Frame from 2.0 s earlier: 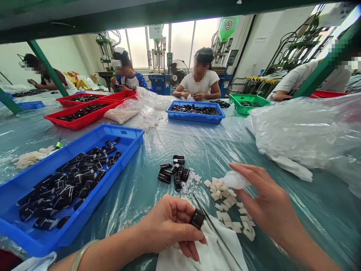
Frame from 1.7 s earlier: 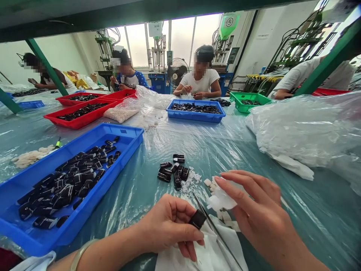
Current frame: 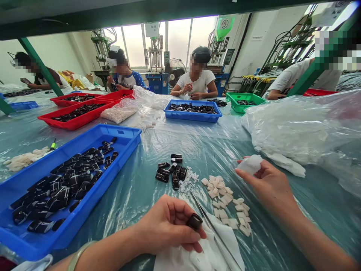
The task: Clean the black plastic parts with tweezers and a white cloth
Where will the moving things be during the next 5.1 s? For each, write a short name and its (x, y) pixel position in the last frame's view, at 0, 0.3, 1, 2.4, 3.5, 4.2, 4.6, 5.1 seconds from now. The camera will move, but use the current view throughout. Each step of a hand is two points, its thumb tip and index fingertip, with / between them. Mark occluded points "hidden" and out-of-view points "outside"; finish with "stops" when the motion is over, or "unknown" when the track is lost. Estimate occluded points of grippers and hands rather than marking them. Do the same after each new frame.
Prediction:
black plastic part: (194, 221) (193, 215) (190, 207) (191, 209) (195, 220) (195, 221) stops
left hand: (204, 240)/(200, 230) (202, 233)/(201, 225) (201, 222)/(198, 218) (202, 223)/(200, 224) (201, 232)/(205, 231) (199, 233)/(199, 241) (199, 238)/(198, 244) (198, 236)/(194, 243)
right hand: (236, 167)/(239, 162) (236, 167)/(241, 165) (215, 202)/(214, 210) (222, 201)/(227, 217) (210, 217)/(203, 223) (208, 222)/(192, 219) (204, 218)/(190, 221) (200, 218)/(190, 225)

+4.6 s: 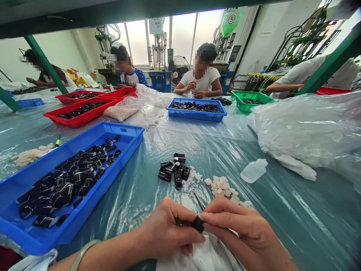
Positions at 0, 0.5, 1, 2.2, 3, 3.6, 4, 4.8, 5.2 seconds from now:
black plastic part: (198, 224) (197, 225) (199, 224) (195, 219) (196, 221) (196, 220) (195, 220) (195, 214) (158, 186)
small white insert: (201, 217) (201, 217) (201, 217) (198, 217) (198, 215) hidden hidden hidden (165, 183)
left hand: (203, 240)/(202, 246) (202, 238)/(197, 245) (204, 239)/(205, 244) (197, 232)/(201, 233) (199, 236)/(204, 240) (200, 232)/(203, 238) (199, 233)/(202, 238) (190, 187)/(204, 220) (160, 189)/(159, 202)
right hand: (208, 220)/(194, 223) (204, 220)/(194, 227) (208, 222)/(195, 219) (210, 193)/(207, 200) (205, 221)/(195, 219) (204, 219)/(195, 221) (203, 218)/(196, 223) (212, 203)/(203, 192) (207, 206)/(200, 195)

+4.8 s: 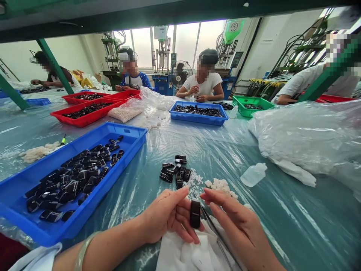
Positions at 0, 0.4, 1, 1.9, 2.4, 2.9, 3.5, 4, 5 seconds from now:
translucent plastic squeeze bottle: (253, 175) (253, 175) (253, 175) (253, 175) (253, 175) (253, 175) (253, 175) (253, 173) (230, 199)
black plastic part: (195, 214) (160, 185) hidden hidden hidden hidden hidden hidden hidden
black plastic part: (179, 181) (179, 181) (179, 181) (183, 185) (197, 206) (198, 208) (197, 204) (197, 203) (210, 222)
left hand: (190, 187)/(203, 220) (162, 189)/(161, 201) (130, 176)/(132, 176) (181, 193)/(187, 185) (201, 195)/(198, 196) (203, 200)/(199, 194) (204, 195)/(196, 200) (206, 202)/(197, 201) (217, 233)/(213, 229)
right hand: (212, 204)/(203, 193) (207, 207)/(200, 196) (204, 207)/(197, 201) (206, 205)/(195, 200) (202, 217)/(194, 198) (202, 220)/(193, 201) (228, 194)/(233, 177) (241, 169)/(245, 169) (247, 195)/(219, 185)

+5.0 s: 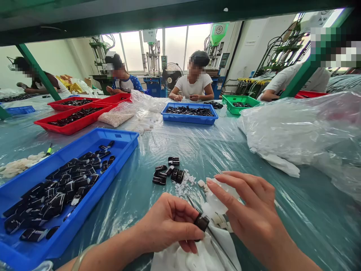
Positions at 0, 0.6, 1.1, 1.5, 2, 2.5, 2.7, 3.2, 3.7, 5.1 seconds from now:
translucent plastic squeeze bottle: (219, 199) (218, 201) (218, 204) (218, 204) (220, 207) (221, 211) (221, 211) (221, 211) (220, 209) (235, 174)
black plastic part: (201, 223) (202, 224) (202, 224) (202, 226) (203, 231) (204, 233) (204, 234) (205, 236) (206, 236) (197, 213)
left hand: (208, 234)/(205, 230) (208, 235)/(206, 231) (208, 236)/(207, 233) (207, 238)/(206, 235) (208, 245)/(208, 241) (209, 249)/(209, 244) (209, 248)/(209, 244) (209, 250)/(208, 250) (210, 251)/(207, 251) (206, 226)/(204, 218)
right hand: (236, 193)/(208, 185) (233, 193)/(208, 188) (234, 192)/(209, 191) (232, 191)/(209, 192) (232, 194)/(210, 197) (227, 204)/(209, 201) (228, 203)/(209, 201) (228, 209)/(208, 201) (226, 201)/(208, 199) (227, 176)/(227, 166)

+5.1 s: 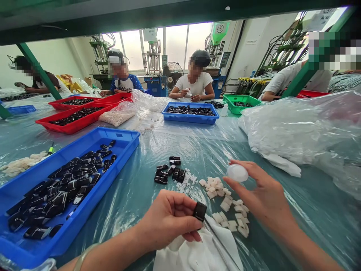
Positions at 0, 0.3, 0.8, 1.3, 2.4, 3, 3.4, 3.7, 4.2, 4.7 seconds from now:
translucent plastic squeeze bottle: (237, 173) (246, 168) (244, 170) stops
black plastic part: (200, 212) (193, 200) (193, 203) (197, 212) (200, 214) (200, 212) (201, 214) (199, 215) stops
left hand: (208, 225)/(206, 217) (202, 209)/(198, 202) (200, 210)/(198, 205) (201, 220)/(202, 212) (203, 226)/(204, 217) (205, 225)/(203, 218) (208, 225)/(204, 220) (206, 224)/(203, 219) (202, 226)/(205, 224) (200, 227)/(201, 227)
right hand: (229, 175)/(229, 165) (234, 169)/(242, 174) (234, 173)/(234, 170) (215, 191)/(214, 200) (210, 196)/(205, 204) (211, 199)/(202, 185) (209, 206)/(204, 205) (207, 209)/(200, 212) (207, 211)/(203, 220) (206, 210)/(199, 221)

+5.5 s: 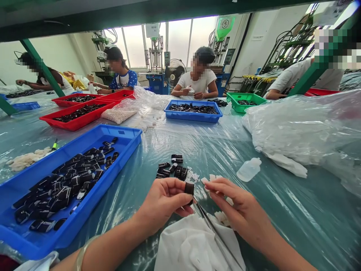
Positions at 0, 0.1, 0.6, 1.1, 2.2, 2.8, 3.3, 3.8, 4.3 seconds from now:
black plastic part: (189, 192) (189, 192) (192, 196) (195, 201) (202, 210) (198, 206) (199, 208) (195, 203) (89, 180)
left hand: (198, 196)/(195, 194) (194, 188)/(193, 192) (188, 179)/(198, 196) (202, 201)/(199, 202) (206, 216)/(207, 217) (204, 212)/(203, 213) (201, 214)/(201, 215) (196, 212)/(200, 212) (90, 182)/(99, 180)
right hand: (211, 193)/(200, 188) (208, 192)/(197, 192) (199, 191)/(197, 201) (204, 188)/(202, 197) (208, 201)/(207, 211) (204, 206)/(202, 203) (205, 206)/(201, 206) unknown

